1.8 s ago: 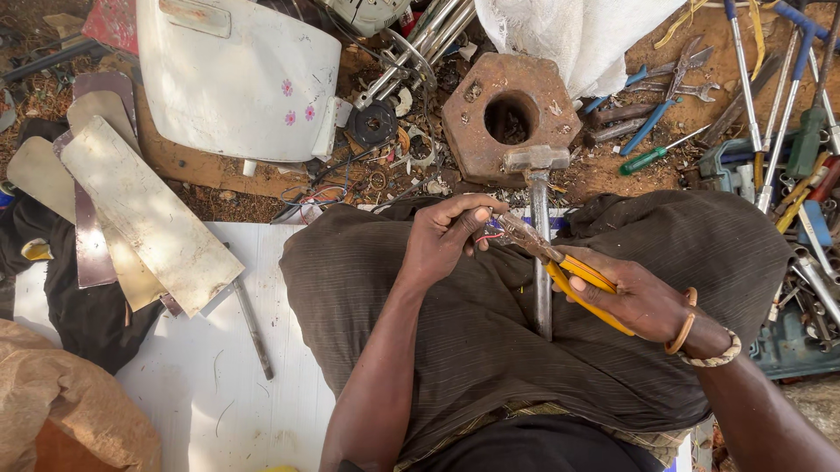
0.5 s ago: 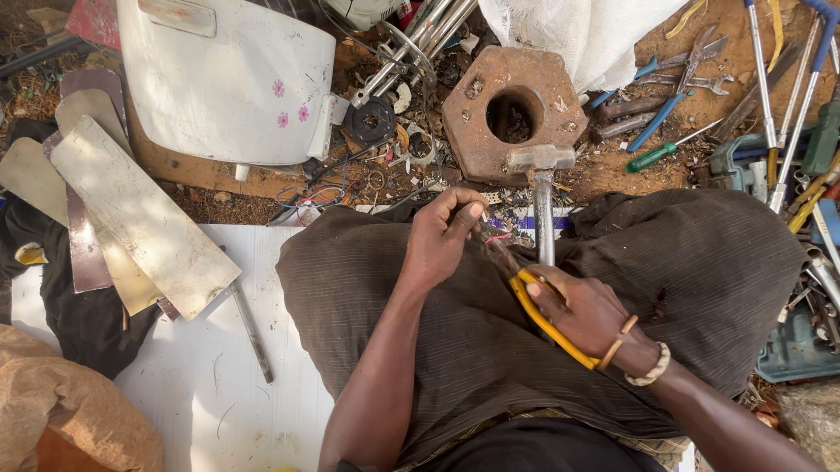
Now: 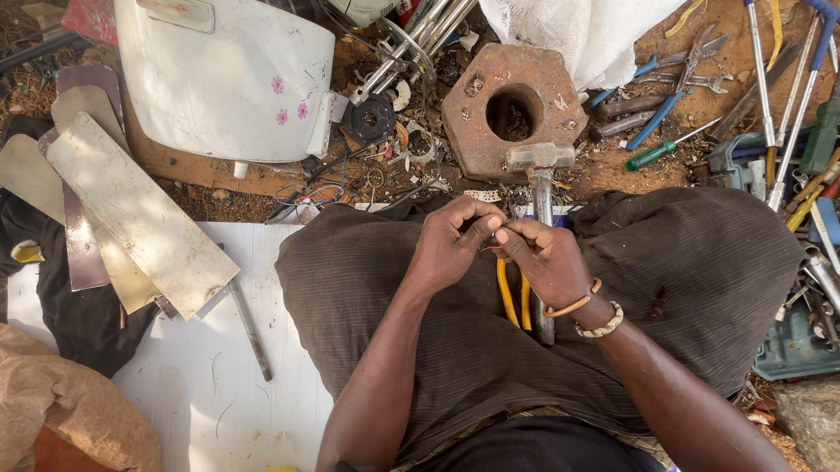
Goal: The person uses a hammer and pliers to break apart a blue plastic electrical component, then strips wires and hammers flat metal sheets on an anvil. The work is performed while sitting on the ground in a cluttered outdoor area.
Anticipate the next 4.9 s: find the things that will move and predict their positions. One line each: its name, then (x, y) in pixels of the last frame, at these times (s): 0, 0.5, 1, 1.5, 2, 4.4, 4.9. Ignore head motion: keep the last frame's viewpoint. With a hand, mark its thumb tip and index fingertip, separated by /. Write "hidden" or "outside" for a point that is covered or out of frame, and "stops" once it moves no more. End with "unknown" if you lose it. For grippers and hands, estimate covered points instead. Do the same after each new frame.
small electrical component with wires: (499, 233) (499, 234) (498, 236) (504, 232) (590, 218) hidden hidden
black electrical cord: (322, 174) (322, 174) (322, 174) (322, 174) (322, 174) (322, 174) (427, 225)
left hand: (499, 219)/(500, 217) (496, 220)/(498, 218) (496, 221)/(497, 218) (503, 222)/(499, 215) (511, 251)/(498, 250) (464, 190)/(415, 133) (502, 270)/(492, 253)
right hand: (500, 236)/(495, 234) (502, 238)/(495, 235) (502, 240)/(497, 236) (512, 234)/(506, 227) (605, 227)/(588, 206) outside (546, 296)/(542, 261)

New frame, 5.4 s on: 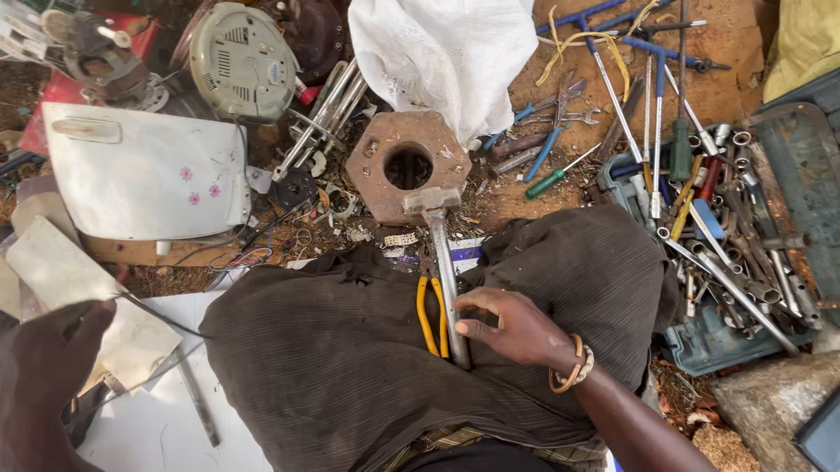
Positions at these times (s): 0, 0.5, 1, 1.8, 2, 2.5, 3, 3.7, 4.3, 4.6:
blue-handled metal snips: (549, 131) (549, 131) (568, 119) (439, 168) (386, 192) (398, 172) (387, 165) (513, 157) (531, 164) (531, 164)
black electrical cord: (157, 315) (181, 299) (217, 303) (260, 257) (255, 262) (246, 266) (251, 261) (240, 312) (595, 202) (540, 228)
round grey vented appliance base: (243, 63) (243, 63) (243, 63) (320, 63) (323, 67) (329, 67) (343, 64) (294, 49) stops
left hand: (115, 303)/(100, 303) (256, 189)/(245, 180) (309, 168)/(303, 162) (321, 177)/(297, 147) (316, 174)/(296, 150) (292, 167)/(274, 148) (306, 170)/(290, 149) (403, 219)/(393, 222) (369, 277)/(366, 266) (436, 276)/(432, 270)
right hand: (458, 329)/(456, 303) (537, 161)/(560, 148) (563, 137)/(573, 142) (431, 210)/(423, 148) (379, 220)/(379, 200) (373, 203)/(373, 172) (350, 179)/(348, 167) (462, 196)/(481, 130) (645, 168)/(617, 171) (463, 248)/(447, 252)

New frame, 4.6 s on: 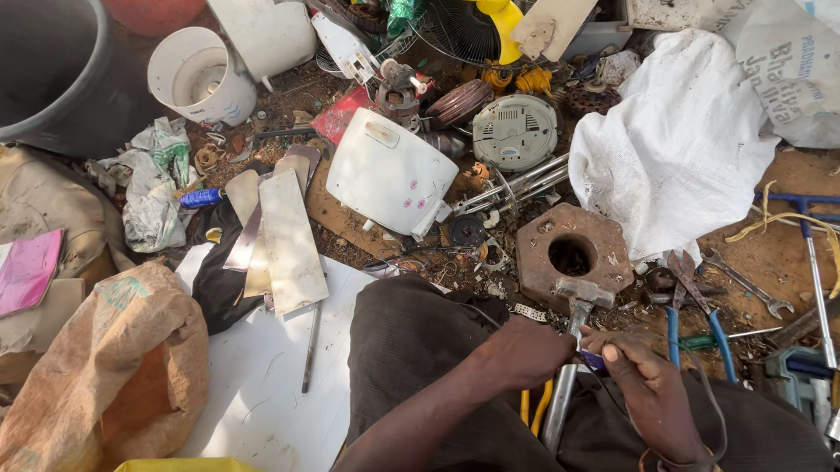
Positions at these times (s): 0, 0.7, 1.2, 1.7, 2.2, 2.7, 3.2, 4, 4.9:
black electrical cord: (689, 374) (620, 381) (604, 368) (623, 427) (601, 392) (208, 411) (154, 404) (149, 397) (149, 397)
left hand: (562, 361)/(559, 355) (561, 354)/(555, 346) (526, 256)/(516, 250) (603, 435)/(596, 412) (549, 396)/(570, 382) (161, 392)/(178, 393) (122, 411)/(130, 418) (120, 372)/(59, 352) (291, 300)/(273, 311)
right hand: (609, 349)/(588, 346) (620, 386)/(602, 385) (692, 416)/(665, 383) (612, 382)/(607, 359) (593, 387)/(580, 368) (574, 341)/(553, 345) (560, 339)/(537, 341) (564, 344)/(545, 336) (593, 353)/(573, 348)

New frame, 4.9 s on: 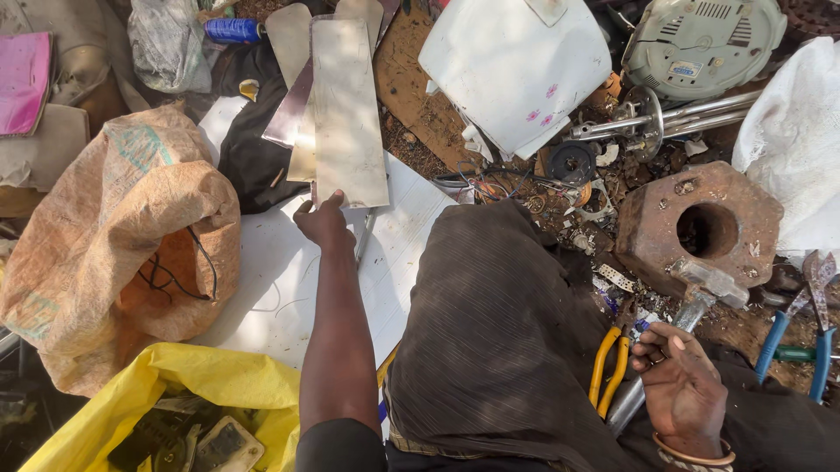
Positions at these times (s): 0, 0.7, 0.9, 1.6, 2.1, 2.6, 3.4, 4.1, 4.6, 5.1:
steel-handled hammer: (682, 321) (682, 321) (682, 321) (682, 321) (672, 342) outside (727, 331) (724, 330) (722, 329) (706, 335)
white metal fan blade: (346, 113) (695, 260) (756, 273) (641, 232) (628, 220) (620, 231) (588, 285) hidden hidden hidden
beige metal fan blade: (306, 138) (306, 138) (306, 138) (306, 138) (306, 138) (306, 138) (306, 138) (306, 138) (338, 96) (314, 88)
left hand: (336, 187)/(312, 194) (563, 173)/(560, 175) (621, 222)/(612, 208) (597, 201)/(585, 209) (599, 190)/(571, 199) (605, 201)/(593, 192) (579, 223)/(567, 220) unknown
right hand: (682, 342)/(656, 327) outside outside (603, 267)/(605, 215) (641, 349)/(626, 343) outside (676, 333)/(675, 338) unknown

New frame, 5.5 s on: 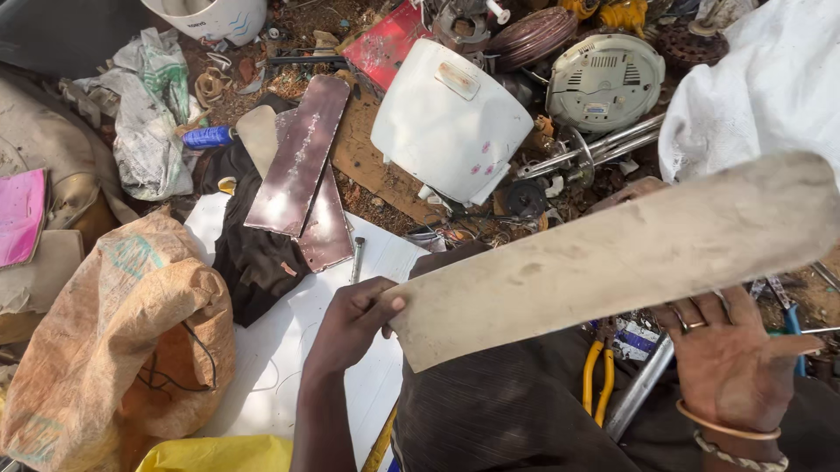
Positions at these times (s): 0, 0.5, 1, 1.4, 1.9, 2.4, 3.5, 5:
steel-handled hammer: (650, 374) (650, 374) (650, 374) (675, 349) outside (750, 328) (679, 332) (655, 343)
beige metal fan blade: (610, 262) (749, 274) (608, 246) (598, 211) (593, 252) (583, 249) hidden hidden
maroon metal fan blade: (298, 156) (298, 156) (298, 156) (298, 156) (298, 156) (298, 156) (298, 156) (432, 124)
left hand: (402, 294)/(403, 305) (583, 239)/(577, 231) (566, 228)/(575, 243) (561, 206)/(563, 221) (565, 228)/(559, 231) (557, 227)/(550, 232) outside (320, 275)/(323, 258)
right hand: (782, 337)/(735, 281) (839, 302)/outside (584, 278)/(572, 221) (662, 345)/(691, 342) outside (706, 372)/(714, 369) (634, 364)/(640, 356) (710, 325)/(669, 305)

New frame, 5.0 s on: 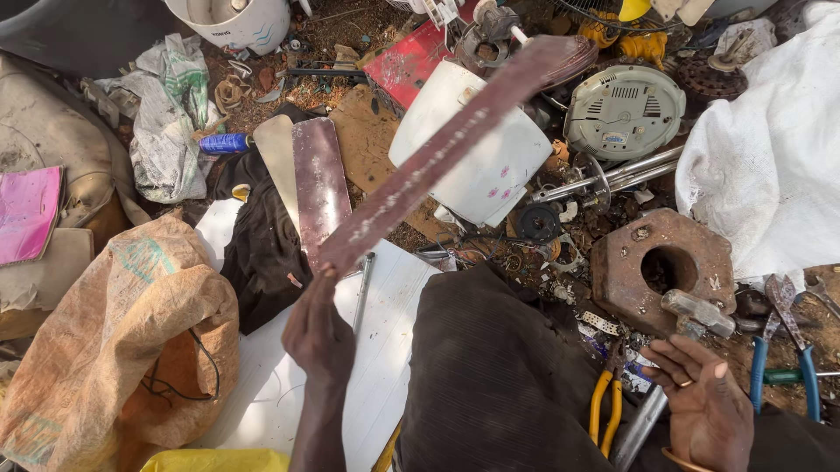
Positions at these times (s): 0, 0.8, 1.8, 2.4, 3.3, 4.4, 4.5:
steel-handled hammer: (667, 374) (667, 374) (685, 375) (836, 363) (701, 369) (682, 341) (681, 346)
maroon metal fan blade: (453, 147) (719, 302) (609, 271) (599, 277) (583, 258) hidden hidden
left hand: (334, 290)/(338, 273) (576, 251)/(581, 249) (571, 248)/(567, 258) (565, 253)/(560, 258) (543, 236)/(536, 241) (288, 159)/(288, 161) (332, 216)/(299, 213)
right hand: (723, 364)/(681, 339) (799, 350)/(839, 332) (661, 378)/(657, 376) (713, 386)/(713, 388) (667, 416)/(646, 435) (680, 362)/(641, 374) (681, 362)/(644, 375)

